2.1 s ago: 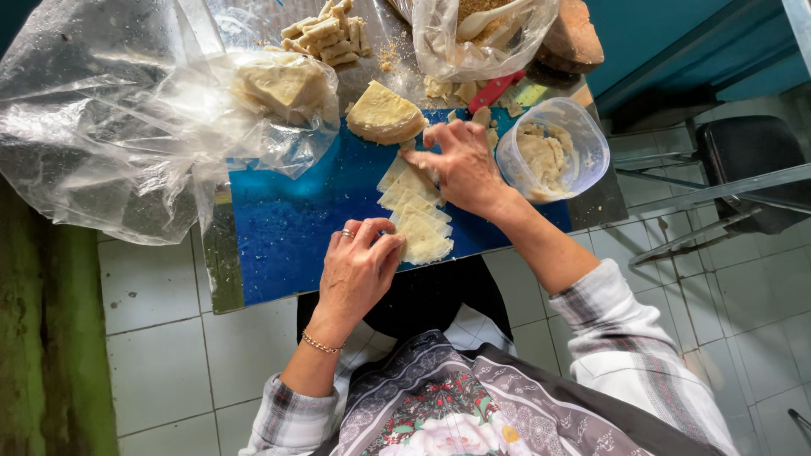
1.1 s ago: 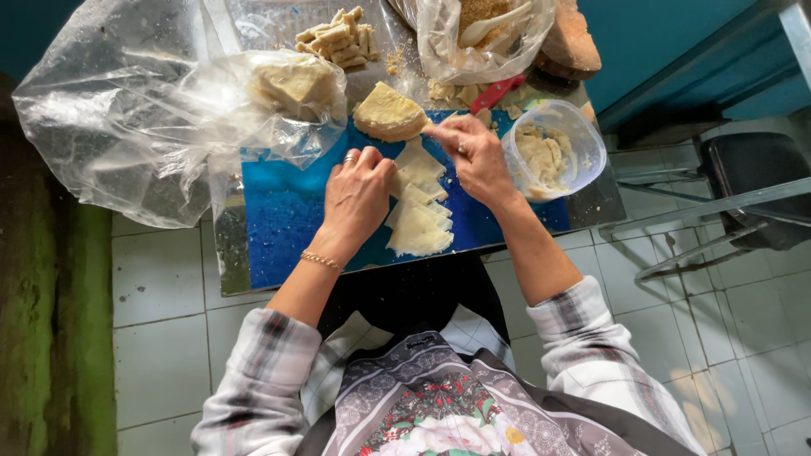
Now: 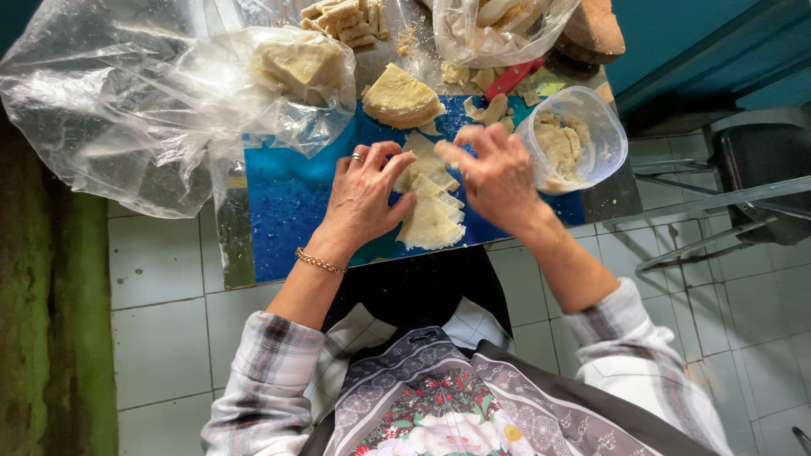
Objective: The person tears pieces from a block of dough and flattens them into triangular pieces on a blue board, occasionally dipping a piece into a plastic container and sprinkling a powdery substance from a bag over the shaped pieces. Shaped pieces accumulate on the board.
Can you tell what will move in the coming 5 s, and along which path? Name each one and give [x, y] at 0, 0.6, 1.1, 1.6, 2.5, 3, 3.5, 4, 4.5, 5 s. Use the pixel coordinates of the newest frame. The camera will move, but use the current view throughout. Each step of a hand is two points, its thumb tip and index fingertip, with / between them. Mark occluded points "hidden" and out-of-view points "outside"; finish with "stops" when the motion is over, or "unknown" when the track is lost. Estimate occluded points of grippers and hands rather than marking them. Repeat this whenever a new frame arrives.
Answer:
small white plastic spoon: [494, 10] [494, 10] [498, 8] [500, 7] [443, 215] [441, 221] [462, 116] [483, 8] stops
thin triangular pastry wrapper: [432, 228] [432, 228] [432, 228] [432, 228] [432, 228] [432, 228] [432, 228] [434, 217] [424, 216] [471, 208]
left hand: [411, 197]/[410, 161] [413, 225]/[417, 218] [394, 228]/[422, 205] [412, 215]/[411, 197] [424, 239]/[433, 218] [402, 238]/[400, 225] [411, 233]/[401, 229] [426, 243]/[419, 228] [419, 236]/[417, 230] [418, 235]/[416, 221]
right hand: [465, 170]/[440, 151] [510, 117]/[504, 103] outside outside [472, 208]/[471, 201] [478, 226]/[463, 214] outside [451, 231]/[459, 220] [431, 243]/[434, 228] [483, 238]/[473, 217]

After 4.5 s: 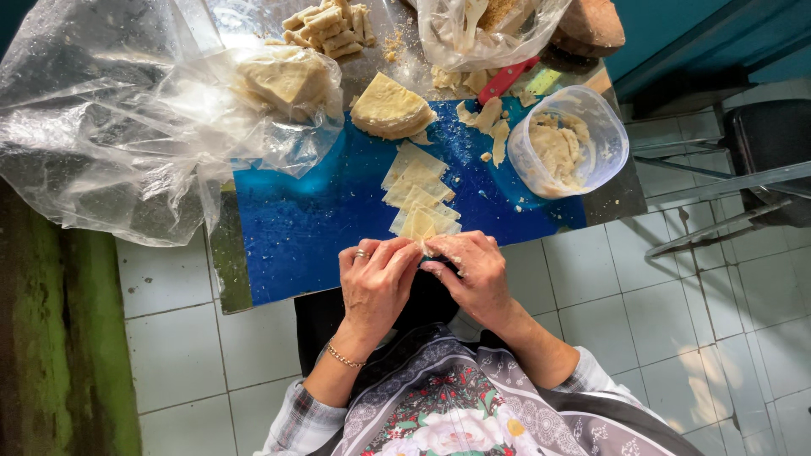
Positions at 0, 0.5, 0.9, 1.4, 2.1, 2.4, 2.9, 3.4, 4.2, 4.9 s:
thin triangular pastry wrapper: [422, 233] [470, 222] [482, 227] [483, 229] [488, 228] [483, 219] [478, 175] [449, 118] [401, 22] [401, 22]
left hand: [418, 254]/[415, 249] [416, 253]/[414, 241] [477, 247]/[476, 241] [483, 247]/[483, 243] [474, 233]/[478, 231] [481, 226]/[480, 220] [426, 230]/[433, 213] [403, 245]/[389, 236] [403, 241]/[409, 221] [406, 231]/[400, 223]
right hand: [431, 260]/[432, 245] [484, 251]/[472, 231] [481, 240]/[490, 235] [489, 241]/[493, 237] [495, 229]/[500, 223] [492, 226]/[493, 216] [480, 181]/[480, 164] [387, 59]/[379, 23] [455, 215]/[433, 202] [470, 11]/[500, 11]

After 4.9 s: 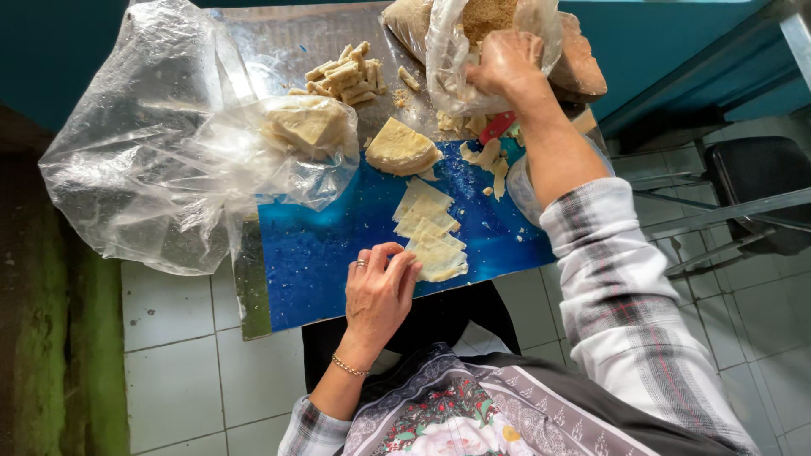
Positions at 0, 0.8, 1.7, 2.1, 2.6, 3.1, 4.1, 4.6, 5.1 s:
small white plastic spoon: [481, 74] [488, 77] [495, 51] [456, 228] [448, 262] [477, 52] [478, 76] stops
thin triangular pastry wrapper: [440, 260] [440, 260] [440, 260] [440, 260] [440, 260] [440, 260] [439, 258] [447, 259] [488, 246]
left hand: [417, 265]/[411, 257] [407, 269]/[405, 263] [403, 264]/[403, 258] [412, 273]/[420, 257] [419, 285]/[423, 268] [418, 276]/[405, 274] [437, 286]/[435, 267] [416, 262]/[417, 255] [484, 272]/[484, 266]
right hand: [468, 70]/[494, 69] [512, 82]/[508, 81] [522, 41]/[521, 44] [479, 217]/[477, 212] [480, 267]/[465, 248] [483, 49]/[495, 51] [449, 283]/[450, 259] [462, 287]/[450, 266] [485, 263]/[494, 258]

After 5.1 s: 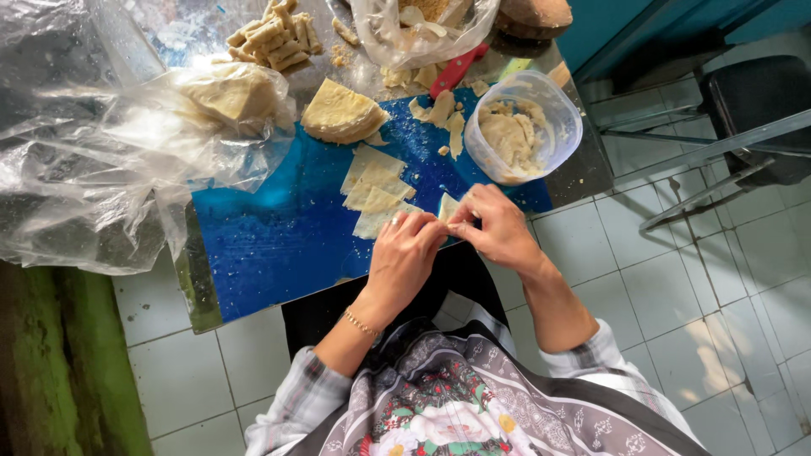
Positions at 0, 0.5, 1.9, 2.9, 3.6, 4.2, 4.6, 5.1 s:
small white plastic spoon: [414, 19] [414, 19] [414, 19] hidden [425, 1] [400, 165] [392, 207] [406, 174]
left hand: [444, 239]/[442, 232] [447, 240]/[446, 229] [435, 205]/[436, 181] [353, 235]/[344, 223] [353, 234]/[345, 226] [354, 230]/[355, 216] [377, 234]/[384, 211] [362, 235]/[358, 219]
right hand: [449, 229]/[458, 222] [456, 224]/[458, 219] [449, 218]/[454, 191] [428, 9]/[442, 7] outside [437, 143]/[423, 144] [417, 197]/[407, 190] [443, 151]/[432, 147]

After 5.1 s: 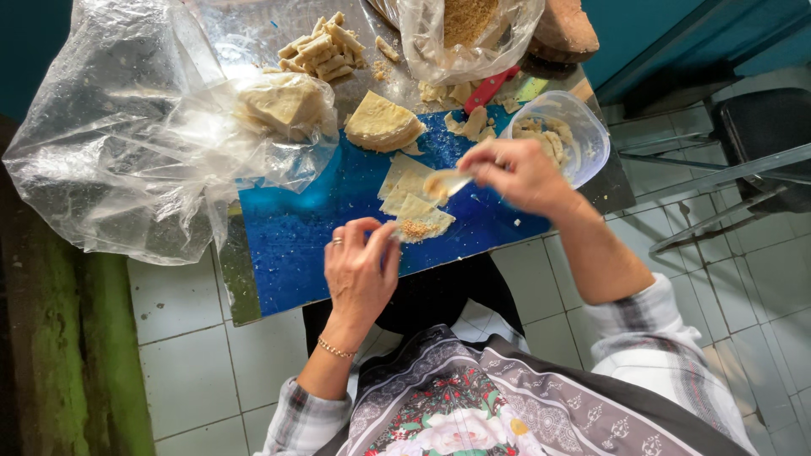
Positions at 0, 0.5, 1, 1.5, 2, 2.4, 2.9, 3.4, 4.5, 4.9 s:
small white plastic spoon: [445, 185] [449, 103] [454, 16] stops
thin triangular pastry wrapper: [422, 223] [422, 223] [423, 216] [415, 216] [422, 236] [422, 234] [426, 234] [431, 238] [431, 229] [419, 213]
left hand: [398, 242]/[396, 226] [401, 234]/[394, 231] [410, 242]/[408, 227] [408, 241]/[412, 230] [418, 253]/[416, 251] [420, 258]/[420, 249] [419, 249]/[418, 241] [419, 257]/[430, 243] [419, 244]/[421, 233] [418, 223]/[412, 220]
right hand: [477, 166]/[466, 161] [467, 5]/outside [440, 225]/[448, 215] [427, 244]/[425, 223] [434, 253]/[434, 244] [430, 253]/[427, 245] [433, 255]/[430, 246] [542, 193]/[550, 178] [437, 238]/[434, 226] [425, 223]/[420, 208]

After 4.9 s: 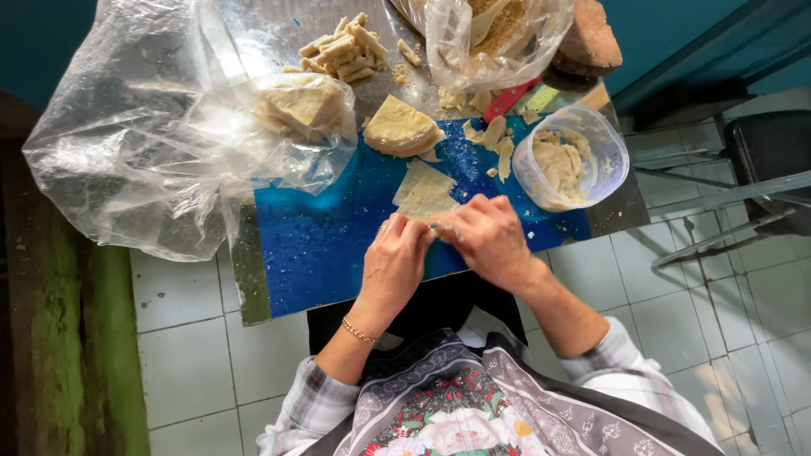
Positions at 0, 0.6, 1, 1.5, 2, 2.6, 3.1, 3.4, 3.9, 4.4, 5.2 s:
small white plastic spoon: [484, 25] [484, 25] [484, 25] [484, 25] hidden hidden [507, 43] [462, 176] [441, 207] [455, 142] [477, 45]
left hand: [431, 233]/[425, 230] [407, 218]/[402, 212] [411, 219]/[406, 214] [409, 217]/[404, 213] [407, 220]/[404, 215] [403, 215]/[395, 206] [403, 215]/[400, 207] [412, 214]/[420, 200] [407, 222]/[410, 212] [410, 214]/[402, 215] [421, 217]/[418, 214]
right hand: [439, 234]/[434, 219] [384, 15]/[389, 19] outside [302, 34]/[274, 22] unknown

